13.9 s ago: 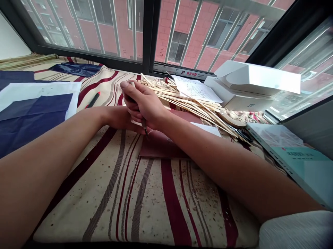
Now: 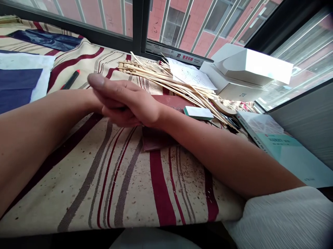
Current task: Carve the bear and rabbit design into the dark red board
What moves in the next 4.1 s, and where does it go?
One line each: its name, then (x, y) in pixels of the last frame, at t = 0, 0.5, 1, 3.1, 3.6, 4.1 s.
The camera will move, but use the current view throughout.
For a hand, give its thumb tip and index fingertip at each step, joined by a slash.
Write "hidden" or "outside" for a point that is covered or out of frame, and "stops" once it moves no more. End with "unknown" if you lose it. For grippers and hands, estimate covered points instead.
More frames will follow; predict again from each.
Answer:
carving knife with gray handle: (119, 102) (120, 110) (153, 64) (126, 101) (128, 100) (142, 97)
right hand: (82, 80)/(116, 102) (70, 73)/(112, 110) outside/(154, 49) (77, 74)/(114, 99) (92, 76)/(125, 106) (115, 49)/(140, 90)

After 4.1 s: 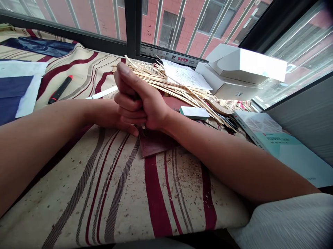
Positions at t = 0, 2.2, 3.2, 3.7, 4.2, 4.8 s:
carving knife with gray handle: (133, 102) (130, 105) (142, 103) (165, 78) (166, 72) (159, 84)
left hand: (143, 131)/(139, 123) (142, 129)/(144, 121) (138, 130)/(140, 121) (152, 133)/(157, 116) (138, 132)/(156, 113) (140, 132)/(152, 115)
right hand: (101, 55)/(131, 95) (98, 68)/(125, 102) (142, 56)/(149, 81) (165, 17)/(172, 57) outside/(170, 54) outside/(162, 64)

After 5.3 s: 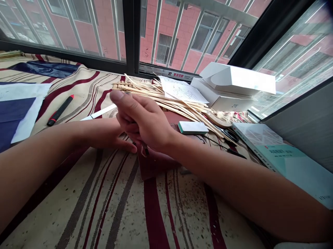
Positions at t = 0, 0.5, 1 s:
right hand: (94, 59)/(135, 120) (106, 77)/(132, 116) (108, 92)/(129, 112)

